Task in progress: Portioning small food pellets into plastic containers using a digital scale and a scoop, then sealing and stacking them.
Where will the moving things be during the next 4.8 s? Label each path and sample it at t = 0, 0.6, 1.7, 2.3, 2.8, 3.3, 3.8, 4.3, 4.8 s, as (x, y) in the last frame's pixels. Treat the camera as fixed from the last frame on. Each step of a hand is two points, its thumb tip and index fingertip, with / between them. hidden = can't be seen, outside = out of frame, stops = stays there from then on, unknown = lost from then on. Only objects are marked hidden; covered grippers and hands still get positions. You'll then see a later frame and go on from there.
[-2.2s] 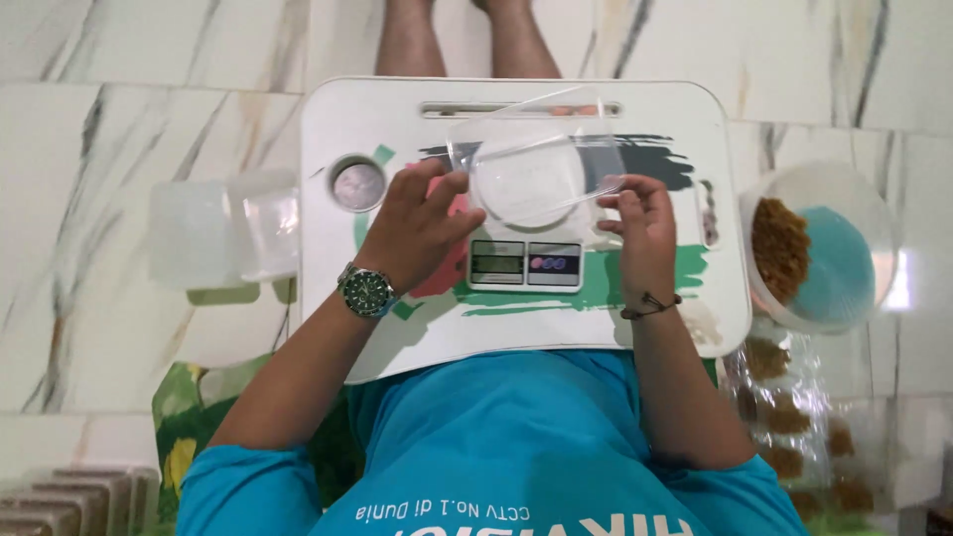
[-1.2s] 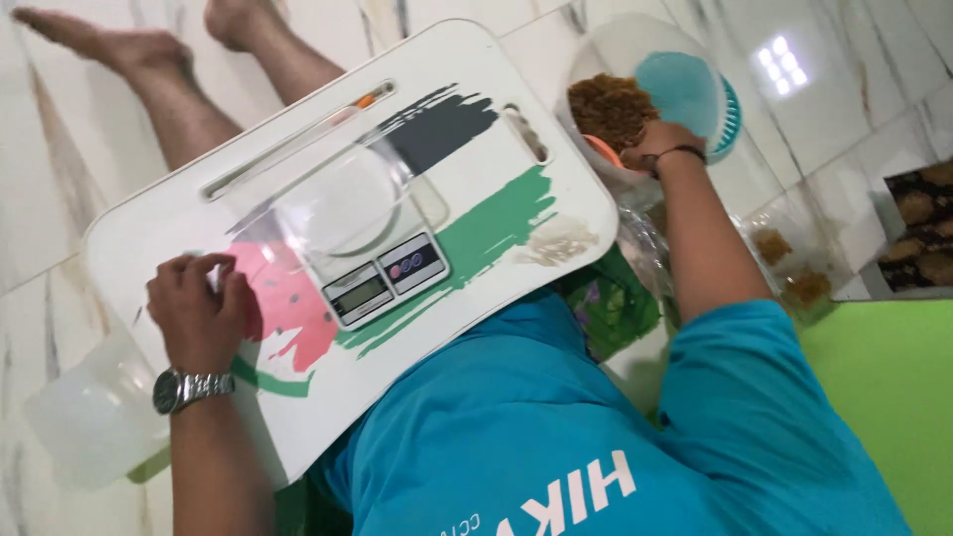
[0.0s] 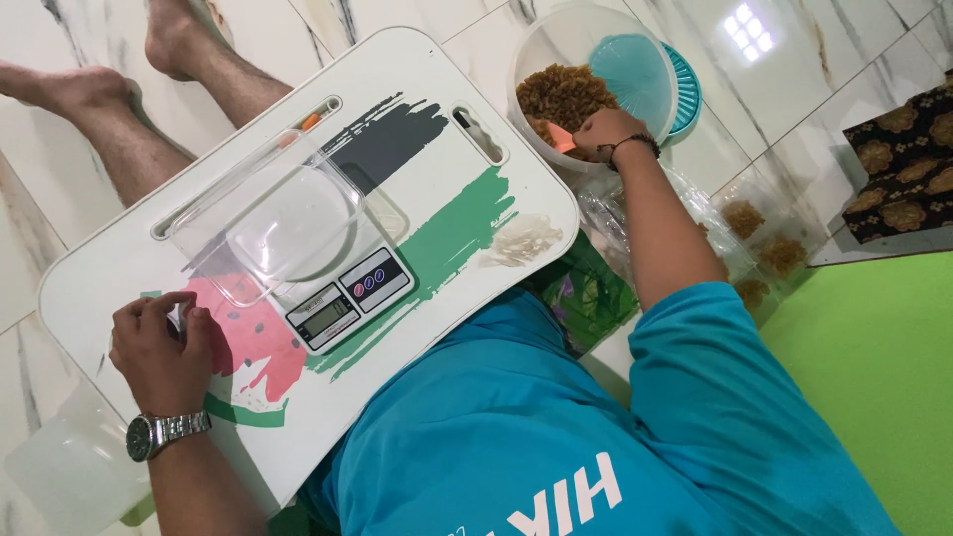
orange plastic scoop: (561, 138) (558, 107) (554, 89) (109, 259) (38, 268) (389, 85) (530, 82) (545, 131) (478, 182)
left hand: (199, 310)/(187, 299) (201, 311)/(187, 299) (204, 308)/(189, 296) (212, 296)/(196, 283) (205, 292)/(194, 280) (205, 295)/(191, 283) stops
right hand: (584, 141)/(587, 148) (597, 118)/(599, 136) (616, 87)/(622, 109) (376, 149)/(380, 144) (349, 149)/(345, 130) (558, 63)/(559, 56) (602, 103)/(601, 94) (588, 132)/(598, 133) (546, 86)/(549, 79)

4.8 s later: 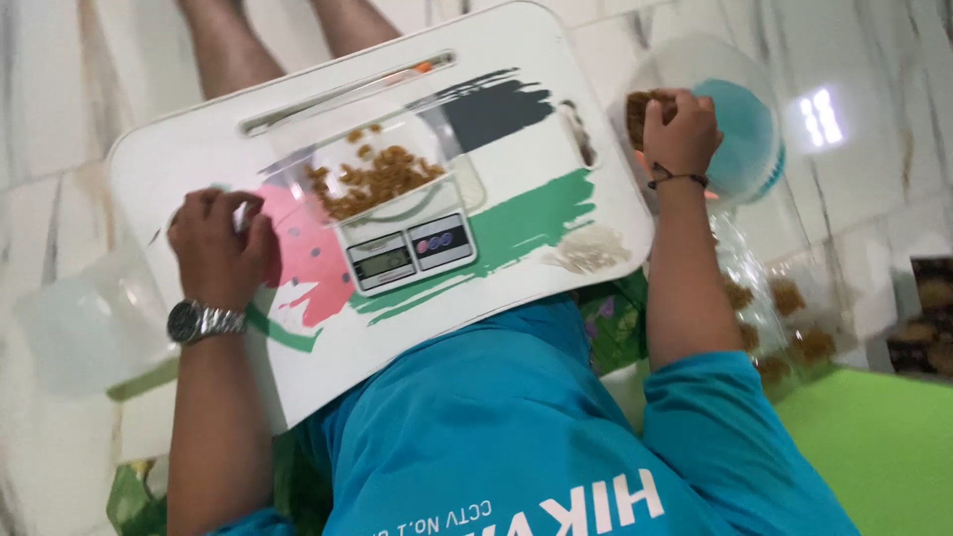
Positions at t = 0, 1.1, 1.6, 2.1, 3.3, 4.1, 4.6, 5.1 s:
orange plastic scoop: (640, 158) (640, 158) (640, 158) (640, 158) (649, 154) (672, 112) (661, 78) (319, 145)
left hand: (263, 221)/(257, 205) (263, 223)/(254, 208) (258, 216)/(252, 204) (253, 224)/(247, 207) (242, 232)/(232, 220) (244, 229)/(235, 217) (250, 225)/(240, 211) (255, 219)/(245, 205)
right hand: (655, 106)/(659, 99) (406, 68)/(415, 58) unknown

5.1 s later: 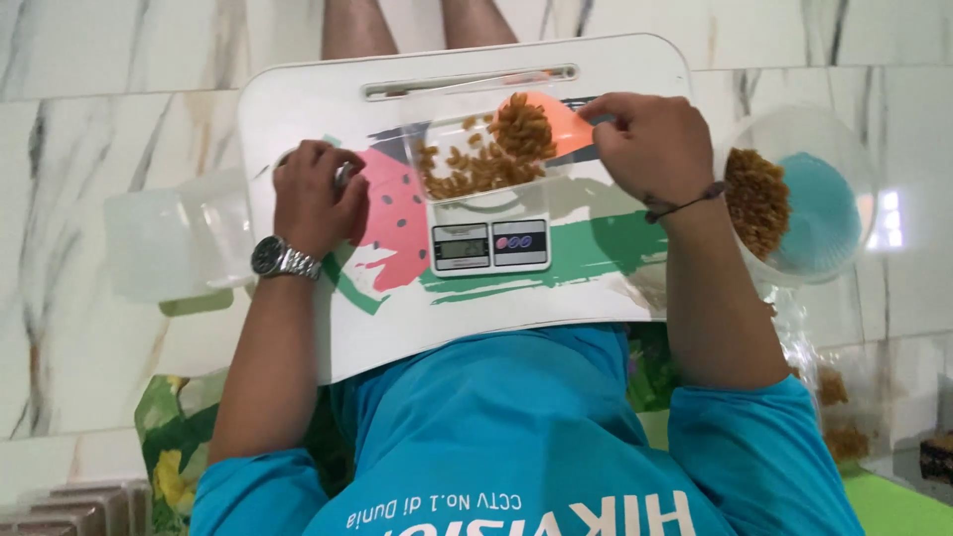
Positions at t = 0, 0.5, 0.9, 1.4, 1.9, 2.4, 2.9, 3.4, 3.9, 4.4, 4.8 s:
orange plastic scoop: (539, 125) (486, 98) (476, 116) (725, 85) (755, 172) (732, 202) (763, 168) (776, 148) (575, 85) (653, 45) (783, 131)
left hand: (361, 179)/(355, 164) (358, 180)/(355, 165) (357, 173)/(354, 162) (358, 177)/(355, 164) (357, 173)/(354, 160) (343, 178)/(336, 162) (338, 180)/(331, 167) (346, 176)/(339, 162) (353, 170)/(347, 154) stops
right hand: (613, 133)/(587, 119) (567, 117)/(555, 88) (565, 128)/(546, 106) (765, 144)/(769, 110) (777, 207)/(770, 190) (730, 228)/(723, 213) (756, 200)/(742, 191) (776, 188)/(771, 177) (657, 128)/(630, 98) (737, 117)/(736, 69) (803, 187)/(808, 161)

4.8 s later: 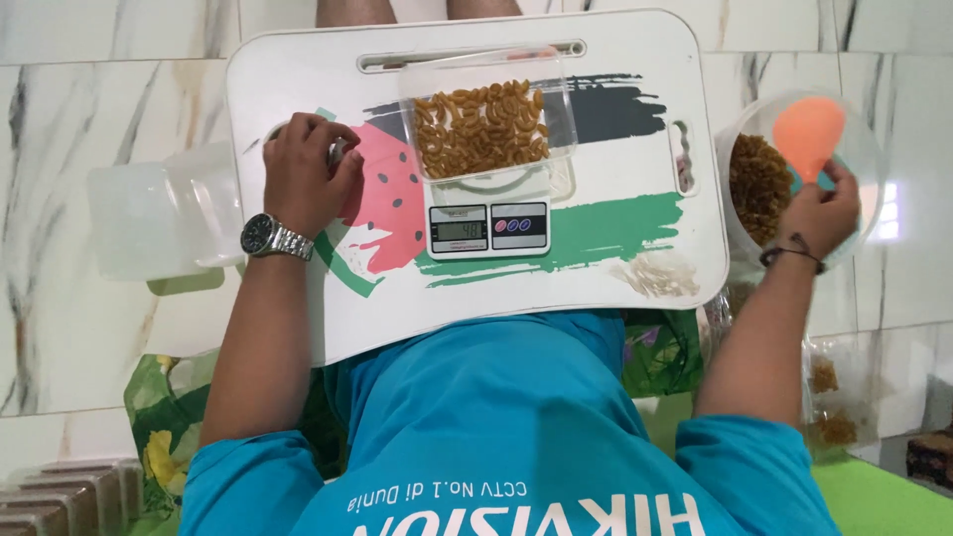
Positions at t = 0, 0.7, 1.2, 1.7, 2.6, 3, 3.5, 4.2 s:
orange plastic scoop: (807, 131) (761, 155) (765, 158) (723, 190) (737, 168) (750, 157) (738, 165) (747, 156)
right hand: (817, 187)/(824, 161) (791, 205)/(784, 183) (758, 212)/(754, 194) (734, 215)/(737, 198) (758, 203)/(753, 192) (769, 198)/(766, 186) (762, 201)/(752, 193) (773, 198)/(763, 184)

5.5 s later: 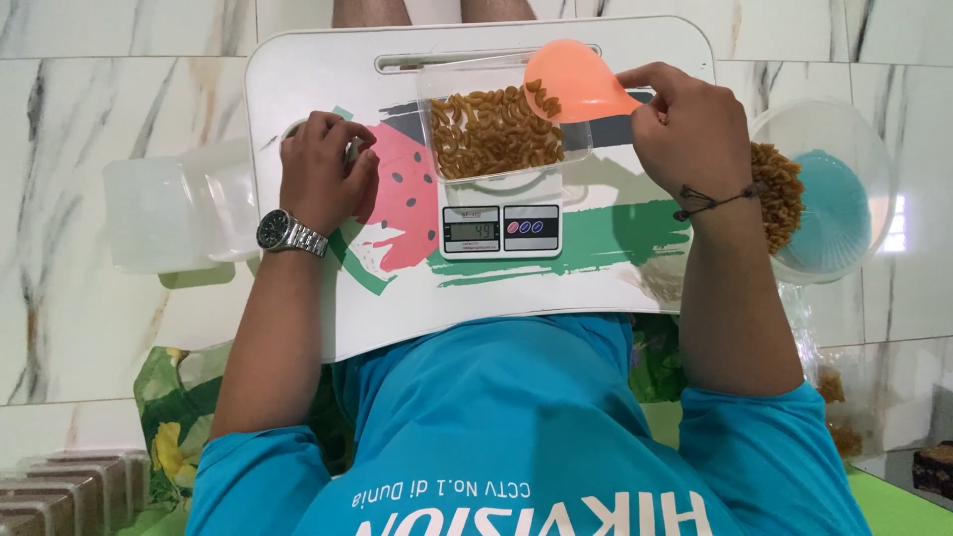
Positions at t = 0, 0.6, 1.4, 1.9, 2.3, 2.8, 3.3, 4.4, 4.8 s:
clear rectangular plastic container: (500, 124) (500, 124) (500, 124) (500, 124) (486, 134) (379, 218) (357, 241) (361, 244) (354, 258)
orange plastic scoop: (569, 82) (570, 83) (768, 207) hidden hidden hidden hidden (751, 287) (751, 287)
translucent plastic lid: (146, 214) (146, 214) (146, 214) (146, 214) (146, 214) (146, 214) (127, 212) (362, 231) (355, 247)
left hand: (369, 153)/(367, 140) (368, 154)/(365, 140) (355, 157)/(351, 141) (362, 151)/(360, 137) (244, 145)/(233, 130) (221, 248)/(152, 247) (182, 240)/(82, 241) (303, 269)/(270, 235) (282, 275)/(255, 244)
right hand: (656, 119)/(622, 84) (660, 121)/(624, 86) (796, 213)/(787, 222) (775, 151)/(774, 133) (569, 131)/(573, 103) (460, 186)/(450, 156) (441, 212)/(433, 172) (440, 200)/(427, 167) (423, 206)/(420, 171)

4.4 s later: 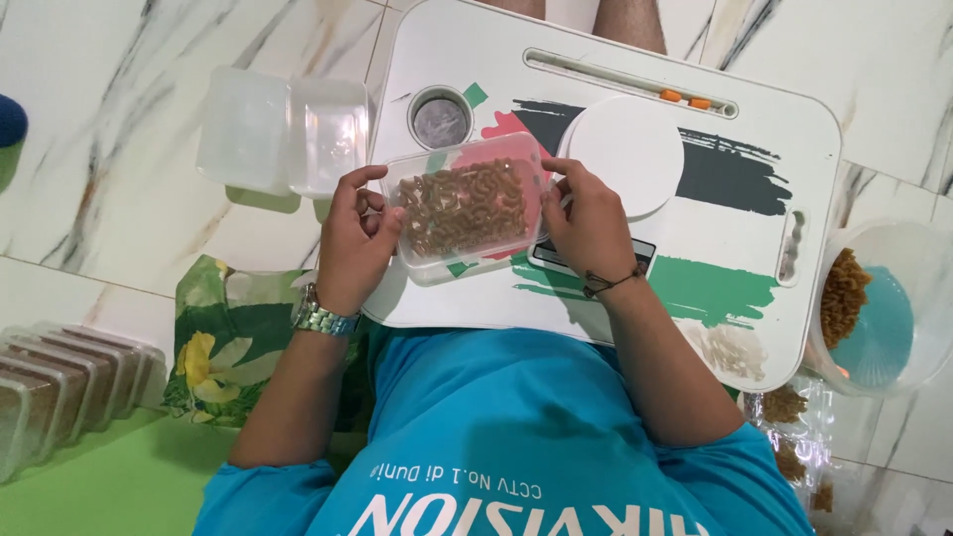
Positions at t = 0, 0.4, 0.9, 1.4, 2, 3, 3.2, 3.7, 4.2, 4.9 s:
clear rectangular plastic container: (465, 208) (454, 219) (451, 189) (227, 167) (123, 289) stops
translucent plastic lid: (465, 198) (454, 210) (464, 175) (227, 160) (119, 287) stops
clear rectangular plastic container: (329, 137) (329, 137) (329, 137) (329, 137) (329, 137) (329, 137) (332, 149) (322, 154) (401, 55) (665, 145)
left hand: (396, 213)/(379, 170) (380, 211)/(367, 173) (335, 206)/(319, 162) (248, 205)/(224, 222) (154, 315)/(164, 316) (350, 212)/(359, 198) (344, 208)/(356, 199) (334, 196)/(340, 184) (361, 146)/(378, 150) (563, 130)/(572, 143)
right hand: (547, 195)/(547, 160) (532, 195)/(538, 162) (532, 204)/(519, 150) (432, 252)/(422, 208) (434, 245)/(417, 230) (430, 253)/(415, 238) (432, 251)/(416, 237) (433, 252)/(416, 239) (542, 192)/(543, 157) (736, 228)/(720, 195)

